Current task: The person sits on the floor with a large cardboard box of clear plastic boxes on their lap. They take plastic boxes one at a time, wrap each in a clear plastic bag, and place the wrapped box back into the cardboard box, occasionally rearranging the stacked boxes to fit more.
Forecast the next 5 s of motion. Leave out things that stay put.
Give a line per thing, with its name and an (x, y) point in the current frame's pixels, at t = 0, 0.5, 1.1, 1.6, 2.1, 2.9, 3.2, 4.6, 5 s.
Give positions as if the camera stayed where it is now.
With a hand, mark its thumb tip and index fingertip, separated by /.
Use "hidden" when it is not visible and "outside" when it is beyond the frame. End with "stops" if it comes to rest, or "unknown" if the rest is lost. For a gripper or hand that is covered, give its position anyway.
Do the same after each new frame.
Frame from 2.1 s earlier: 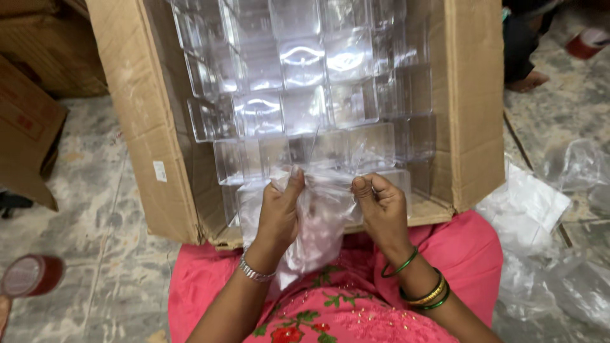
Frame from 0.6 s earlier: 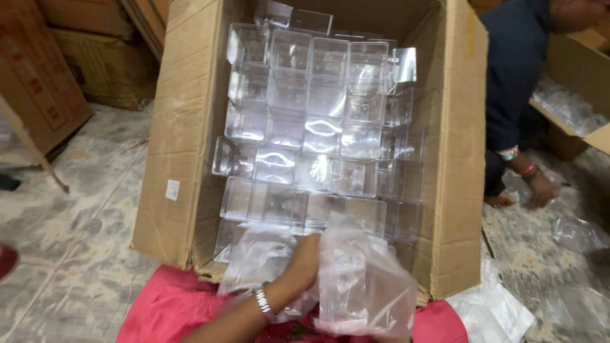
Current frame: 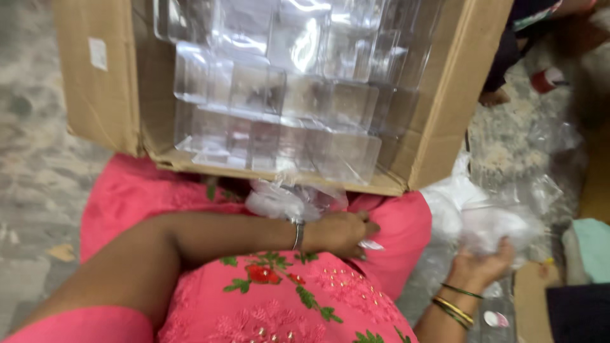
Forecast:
bunch of clear plastic bags: (291, 200) (305, 190) (243, 170) (275, 190) (272, 196) (274, 175) (279, 174) (268, 194) (268, 194)
clear plastic box: (494, 229) (466, 258) (464, 262) (464, 262) (464, 262) (464, 262) (464, 262) hidden hidden
clear plastic box: hidden hidden hidden hidden hidden (349, 160) (344, 159) (372, 211) (442, 205)
clear plastic bag: (498, 227) (466, 258) (464, 262) (464, 262) (464, 262) (464, 262) (464, 262) hidden hidden
clear plastic bag: hidden hidden hidden (308, 189) (308, 191) (342, 166) (345, 164) (380, 210) (447, 206)
left hand: (363, 254)/(370, 234) (360, 257)/(358, 251) (322, 182)/(327, 169) (311, 159)/(316, 132) (306, 165)/(299, 155) (319, 145)/(306, 149) (323, 138)/(320, 139) (350, 196)/(344, 180) (356, 208)/(349, 161)
right hand: (508, 236)/(507, 232) (473, 238)/(501, 276) (417, 196)/(485, 194) (332, 173)/(336, 170) (356, 170)/(359, 165) (377, 143)/(386, 140) (375, 144)/(369, 133) (389, 220)/(405, 169) (446, 192)/(466, 173)

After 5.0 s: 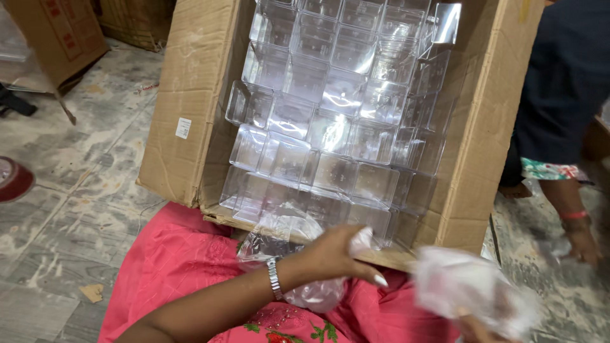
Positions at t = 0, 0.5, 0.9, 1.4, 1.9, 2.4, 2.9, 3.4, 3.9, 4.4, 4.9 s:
bunch of clear plastic bags: (291, 257) (305, 254) (300, 248) (297, 242) (302, 259) (305, 270) (287, 257) (299, 268) (290, 282) (295, 284) (302, 274)
clear plastic box: (467, 291) outside outside outside outside outside hidden hidden hidden hidden hidden
clear plastic box: hidden hidden hidden hidden hidden hidden (316, 213) (342, 237) (348, 259) (363, 302) (364, 321)
clear plastic bag: (472, 291) outside outside outside outside outside hidden hidden hidden hidden hidden
clear plastic bag: hidden hidden hidden (303, 236) (309, 259) (314, 260) (303, 244) (320, 257) (336, 271) (356, 296) (355, 326)
left hand: (377, 283)/(371, 234) (330, 209)/(337, 194) (317, 218)/(317, 183) (293, 206)/(292, 188) (305, 219)/(305, 207) (307, 210)/(312, 221) (291, 198)/(280, 206) (313, 212)/(317, 201) (321, 217)/(323, 227) (346, 237)/(341, 247) (356, 229)/(347, 233)
right hand: (472, 279)/(493, 261) (481, 316)/(509, 313) (477, 278)/(486, 275) (343, 219)/(349, 202) (354, 228)/(349, 227) (369, 227)/(359, 226) (339, 208)/(334, 192) (378, 221)/(375, 206) (383, 243)/(365, 223) (372, 282)/(353, 260) (403, 314)/(381, 285)

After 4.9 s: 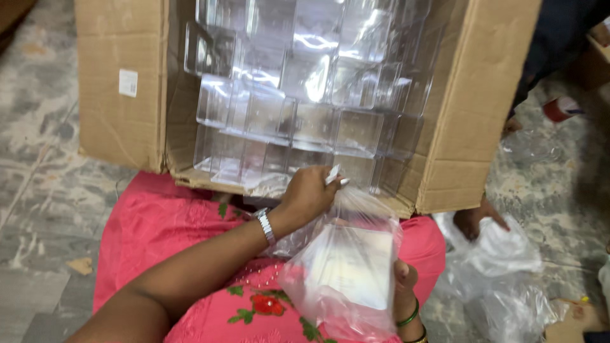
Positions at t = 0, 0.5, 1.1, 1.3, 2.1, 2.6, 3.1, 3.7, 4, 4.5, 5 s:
bunch of clear plastic bags: (291, 229) (221, 225) (196, 165) (231, 173) (237, 187) (238, 183) (227, 191) (246, 178) (243, 177) (247, 212) (247, 213)
clear plastic box: (351, 267) (488, 299) (489, 227) (489, 227) hidden hidden hidden hidden hidden hidden hidden
clear plastic box: hidden hidden hidden hidden hidden hidden hidden (260, 115) (261, 113) (270, 154) (319, 241)
clear plastic bag: (343, 272) (500, 293) (489, 227) (489, 227) hidden hidden hidden hidden hidden hidden hidden
clear plastic bag: hidden hidden hidden hidden (248, 172) (228, 158) (236, 154) (234, 71) (236, 72) (260, 134) (319, 234)
left hand: (343, 179)/(334, 185) (282, 210)/(269, 191) (259, 137)/(268, 121) (275, 144)/(291, 122) (271, 168)/(275, 157) (259, 155)/(263, 148) (254, 155)/(260, 176) (252, 96)/(244, 94) (259, 97)/(259, 105) (288, 140)/(293, 147) (322, 177)/(308, 179)
right hand: (390, 256)/(369, 231) (518, 273)/(528, 269) (492, 228)/(514, 233) (489, 205)/(499, 207) (323, 174)/(320, 170) (323, 170)/(321, 165) (345, 158)/(331, 164) (307, 108)/(305, 98) (324, 111)/(321, 104) (347, 161)/(337, 145) (335, 225)/(311, 222)

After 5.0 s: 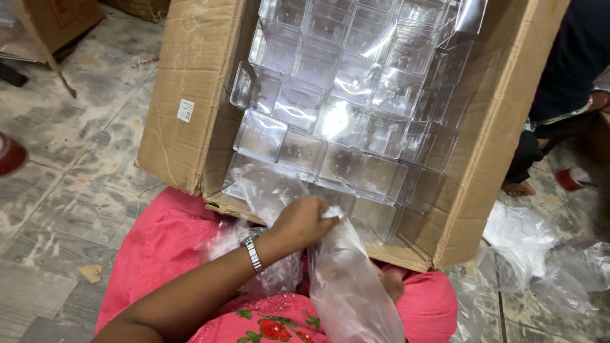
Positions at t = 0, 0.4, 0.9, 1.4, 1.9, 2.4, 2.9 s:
bunch of clear plastic bags: (262, 243) (161, 193) (172, 212) (217, 218) (295, 242) (301, 244) (312, 250)
clear plastic box: (355, 295) (515, 295) (476, 292) (463, 286) stops
clear plastic bag: (351, 286) (520, 290) (476, 292) (463, 286) stops
left hand: (340, 218)/(325, 217) (265, 176)/(243, 170) (277, 191)/(261, 191) (315, 201)/(305, 192) (303, 178)/(323, 155) (310, 198)/(304, 181) (310, 205)/(306, 196)
right hand: (352, 270)/(326, 263) (529, 291)/(510, 286) (472, 294)/(461, 311) (474, 273)/(510, 269) (336, 210)/(341, 207) (353, 213)/(349, 202) (372, 221)/(372, 212)

